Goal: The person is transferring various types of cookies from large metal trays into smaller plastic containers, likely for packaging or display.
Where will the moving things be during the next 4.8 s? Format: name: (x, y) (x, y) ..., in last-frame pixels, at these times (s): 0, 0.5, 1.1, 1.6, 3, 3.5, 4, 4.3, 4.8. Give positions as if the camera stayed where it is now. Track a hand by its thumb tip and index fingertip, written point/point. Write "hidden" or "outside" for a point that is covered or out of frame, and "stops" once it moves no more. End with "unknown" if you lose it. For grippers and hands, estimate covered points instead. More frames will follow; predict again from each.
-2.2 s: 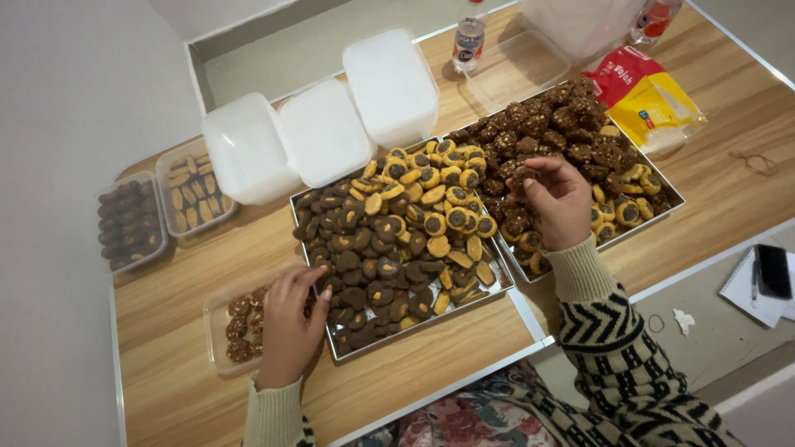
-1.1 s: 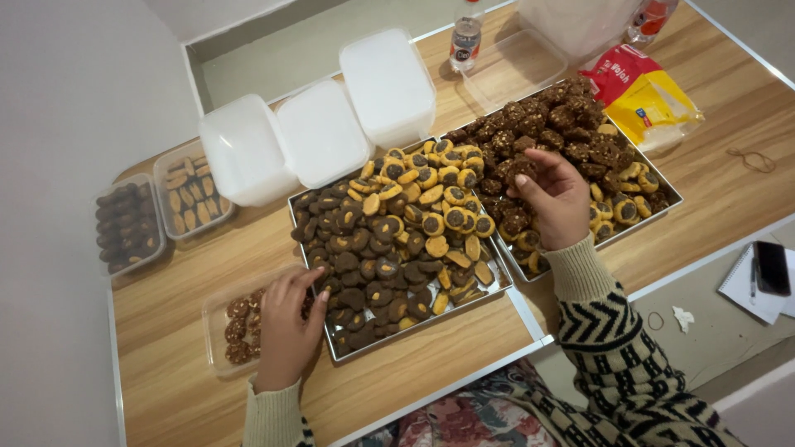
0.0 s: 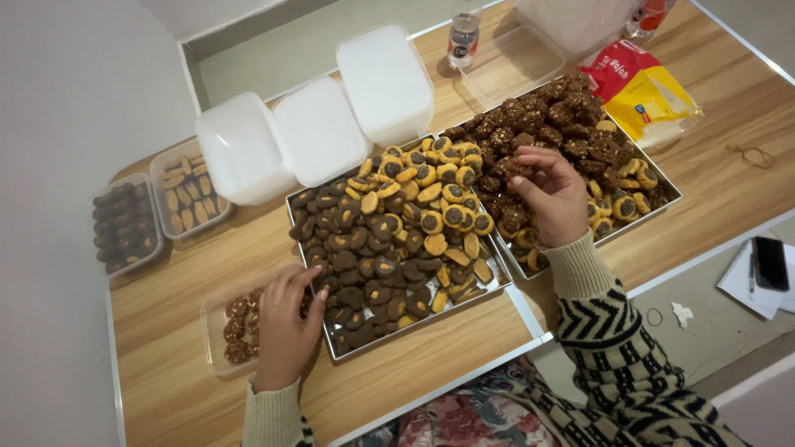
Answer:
right hand: (512, 180)/(519, 162) (513, 183)/(524, 145) (510, 185)/(534, 142) (504, 188)/(522, 152) (496, 192)/(512, 166) (497, 190)/(517, 161) (508, 187)/(522, 147) (501, 189)/(522, 144) (507, 187)/(524, 144)

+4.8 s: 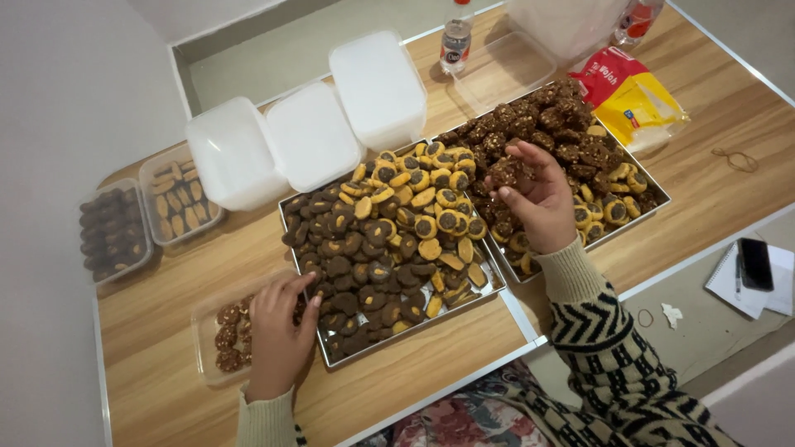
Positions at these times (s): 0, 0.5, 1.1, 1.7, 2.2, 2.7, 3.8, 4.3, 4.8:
chocolate cookie with nut sprinkles: (507, 173) (510, 171) (507, 172) (507, 173) (508, 173) (504, 175) (490, 187) (466, 222) (425, 307)
left hand: (318, 299)/(314, 277) (317, 299)/(314, 278) (319, 299)/(315, 278) (321, 300)/(316, 279) (321, 300)/(319, 280) (318, 301)/(315, 280) (316, 298)/(311, 277) (340, 307)/(336, 286) (421, 321)/(418, 296)
right hand: (501, 191)/(517, 149) (518, 179)/(530, 143) (513, 178)/(515, 157) (516, 178)/(521, 157) (517, 175)/(524, 154) (512, 180)/(523, 151) (492, 191)/(497, 172) (476, 236)/(480, 215) (438, 313)/(434, 291)

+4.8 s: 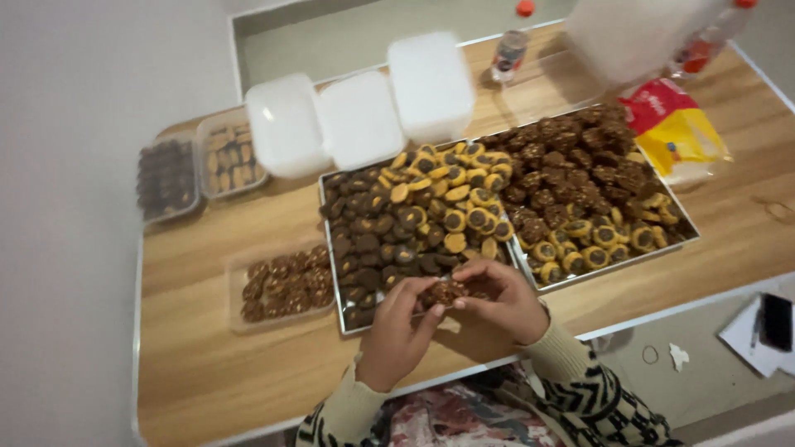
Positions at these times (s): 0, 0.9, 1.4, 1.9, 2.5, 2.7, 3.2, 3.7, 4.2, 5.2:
chocolate cookie with nut sprinkles: hidden hidden hidden hidden hidden hidden hidden (534, 233) (552, 233) (424, 299)
left hand: (441, 303)/(440, 281) (302, 297)/(307, 272) (308, 298)/(315, 282) (317, 296)/(316, 283) (318, 301)/(312, 282) (319, 302)/(314, 284) (319, 299)/(312, 281) (319, 299)/(311, 281) (304, 294)/(304, 284) (429, 312)/(421, 279)
right hand: (456, 301)/(455, 280) (535, 238)/(535, 232) (528, 241)/(526, 235) (531, 241)/(530, 237) (584, 232)/(584, 229) (594, 230)/(594, 225) (544, 240)/(554, 226) (527, 250)/(538, 221) (541, 240)/(555, 210) (439, 312)/(425, 288)

